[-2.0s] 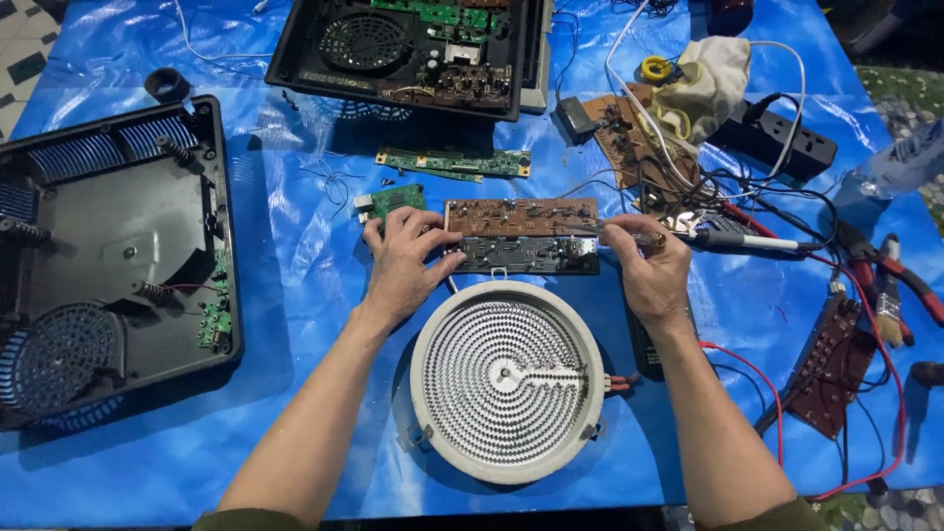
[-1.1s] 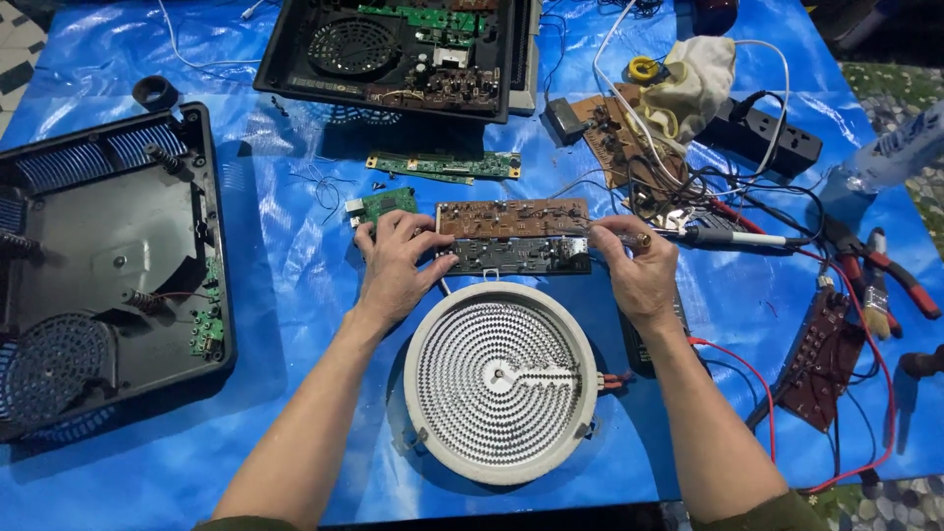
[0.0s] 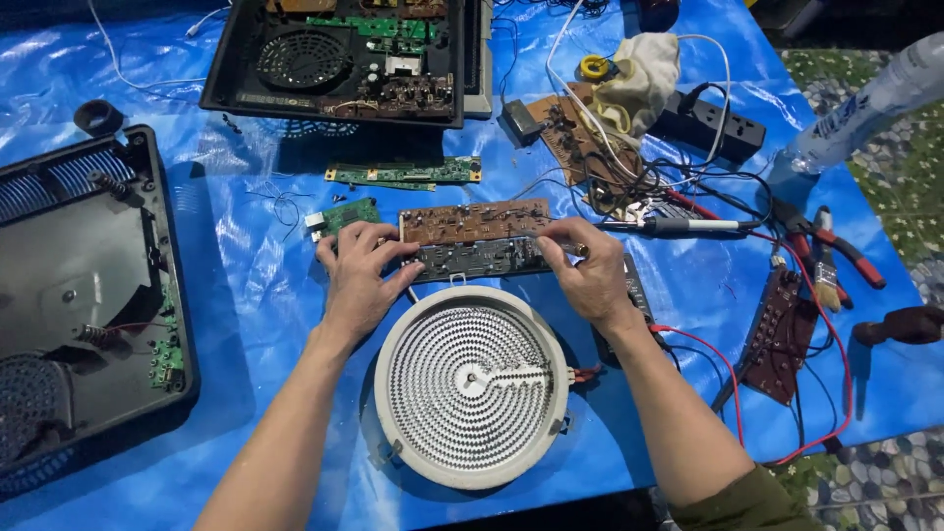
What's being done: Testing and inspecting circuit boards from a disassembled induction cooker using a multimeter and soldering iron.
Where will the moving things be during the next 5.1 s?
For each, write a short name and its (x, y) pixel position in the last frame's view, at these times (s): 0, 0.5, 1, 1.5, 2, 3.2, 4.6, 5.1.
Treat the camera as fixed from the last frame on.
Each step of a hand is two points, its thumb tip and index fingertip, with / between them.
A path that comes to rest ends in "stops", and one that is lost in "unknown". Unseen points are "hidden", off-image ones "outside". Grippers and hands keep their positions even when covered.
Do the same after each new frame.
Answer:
small screwdriver with amber handle: (569, 246) (565, 247) (564, 249) (561, 250) (559, 250) (545, 262) (542, 258) (559, 249)
right hand: (540, 236)/(536, 234) (536, 236)/(533, 232) (531, 239)/(530, 232) (526, 241)/(526, 233) (527, 242)/(526, 234) (512, 258)/(509, 245) (501, 253)/(499, 241) (522, 246)/(519, 238)

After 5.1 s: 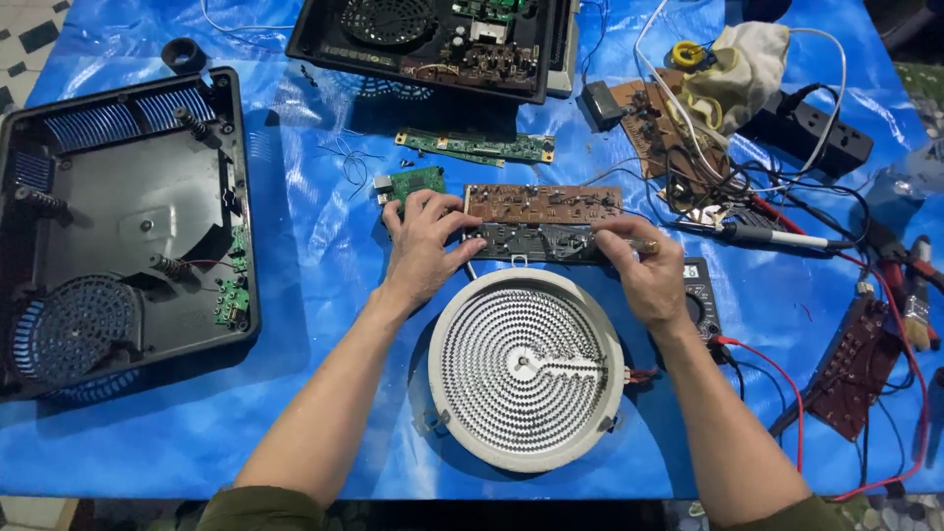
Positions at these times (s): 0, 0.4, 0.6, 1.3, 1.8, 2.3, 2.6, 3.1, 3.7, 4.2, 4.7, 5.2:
small screwdriver with amber handle: (634, 243) (633, 244) (635, 245) (628, 248) (676, 228) (674, 231) (667, 233) (663, 230) (672, 231) (672, 231) (654, 245) (616, 261)
left hand: (481, 239)/(477, 226) (481, 241)/(475, 227) (481, 239)/(475, 226) (481, 240)/(475, 227) (481, 240)/(475, 227) (482, 241)/(476, 227) (482, 240)/(476, 227) (482, 241)/(476, 227) (482, 240)/(476, 227) (482, 241)/(476, 221) (477, 251)/(471, 242) (485, 264)/(477, 250)
right hand: (594, 235)/(591, 227) (600, 232)/(594, 223) (600, 232)/(594, 224) (587, 239)/(585, 231) (658, 206)/(643, 222) (649, 210)/(635, 224) (640, 213)/(626, 227) (642, 212)/(628, 229) (654, 209)/(639, 229) (652, 211)/(644, 228) (620, 234)/(614, 230) (574, 255)/(574, 244)

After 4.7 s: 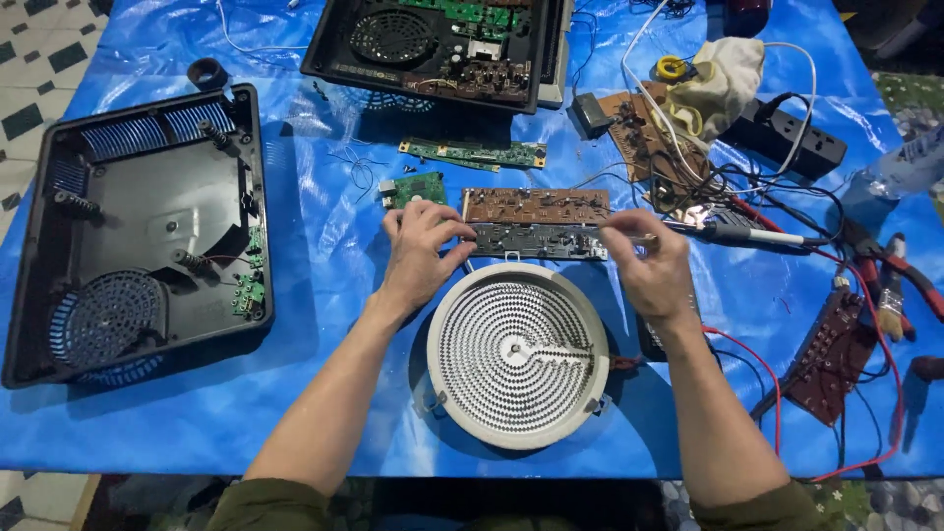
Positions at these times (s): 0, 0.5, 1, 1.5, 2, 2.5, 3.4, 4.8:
small screwdriver with amber handle: (634, 237) (601, 254) (609, 259) (620, 247) (615, 247) (622, 246) (621, 246) (628, 242)
long narrow green circuit board: (472, 153) (472, 153) (472, 153) (472, 153) (472, 153) (472, 153) (472, 153) (496, 169)
left hand: (475, 247)/(468, 239) (482, 260)/(475, 246) (441, 228)/(437, 223) (466, 248)/(463, 230) (463, 242)/(457, 230) (489, 287)/(486, 271) (489, 272)/(486, 263) (490, 187)/(488, 161)
right hand: (603, 228)/(599, 225) (562, 249)/(563, 239) (574, 254)/(576, 245) (592, 236)/(595, 228) (589, 242)/(590, 229) (592, 233)/(595, 219) (587, 233)/(592, 220) (597, 227)/(602, 215)

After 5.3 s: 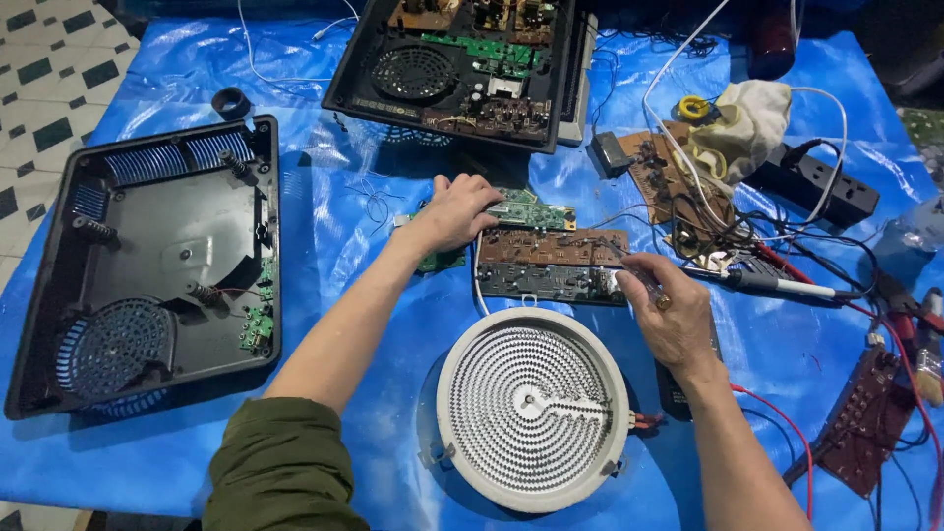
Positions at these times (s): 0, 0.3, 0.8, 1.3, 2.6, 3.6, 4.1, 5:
small screwdriver with amber handle: (652, 289) (653, 292) (653, 290) (653, 289) (656, 289) (673, 285) (671, 286) (661, 283)
long narrow green circuit board: (504, 211) (510, 210) (518, 227) stops
empty black plastic cooker shell: (159, 264) (159, 264) (159, 264) (159, 264) (159, 264) (159, 264) (202, 279) (199, 283)
left hand: (494, 222)/(498, 197) (498, 219)/(504, 196) (444, 263)/(441, 215) (443, 267)/(439, 225) (505, 161)/(506, 125) (315, 251)/(276, 229) (310, 317)/(312, 296) (420, 113)/(411, 128)
right hand: (620, 274)/(625, 262) (620, 275)/(625, 263) (621, 274)/(626, 261) (620, 273)/(627, 261) (624, 272)/(630, 260) (640, 271)/(641, 263) (638, 272)/(637, 264) (627, 267)/(636, 260)

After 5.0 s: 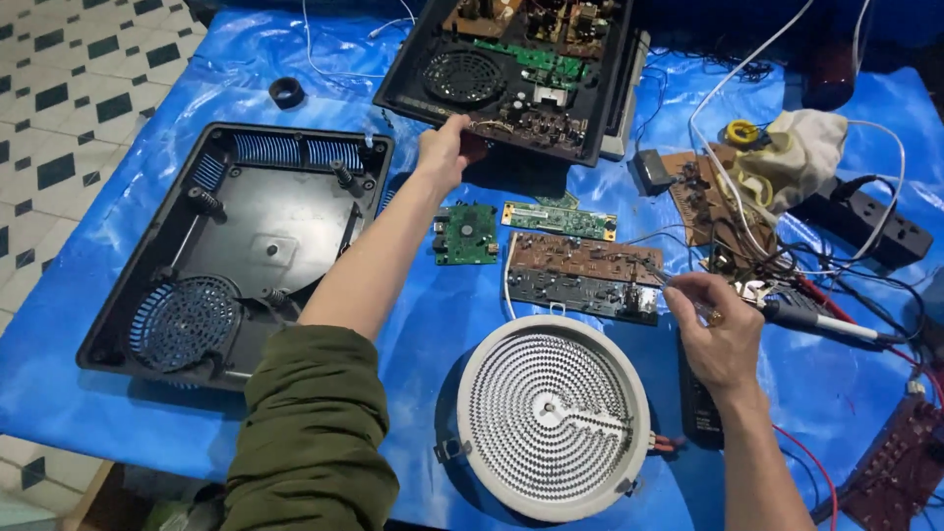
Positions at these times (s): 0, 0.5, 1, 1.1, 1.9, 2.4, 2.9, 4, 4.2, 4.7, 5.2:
small screwdriver with amber handle: (699, 307) (698, 305) (702, 303) (700, 304) (709, 309) (716, 312) (723, 315) (670, 324) (669, 324) (797, 359) (793, 382)
black cooker housing with circuit boards: (513, 62) (521, 92) (505, 97) (504, 96) (513, 93) stops
left hand: (468, 115)/(456, 129) (477, 161)/(457, 165) (477, 178)/(463, 185) (477, 175)/(462, 183) (477, 175)/(463, 185) (500, 270)/(501, 251) (517, 307)/(519, 302) (526, 298)/(525, 277) stops
right hand: (665, 288)/(674, 281) (667, 287)/(676, 281) (667, 285)/(676, 278) (665, 286)/(674, 278) (666, 289)/(673, 279) (674, 289)/(681, 280) (685, 286)/(678, 295) (625, 311)/(627, 297) (625, 312)/(626, 298) (758, 327)/(766, 322) (796, 443)/(779, 366)

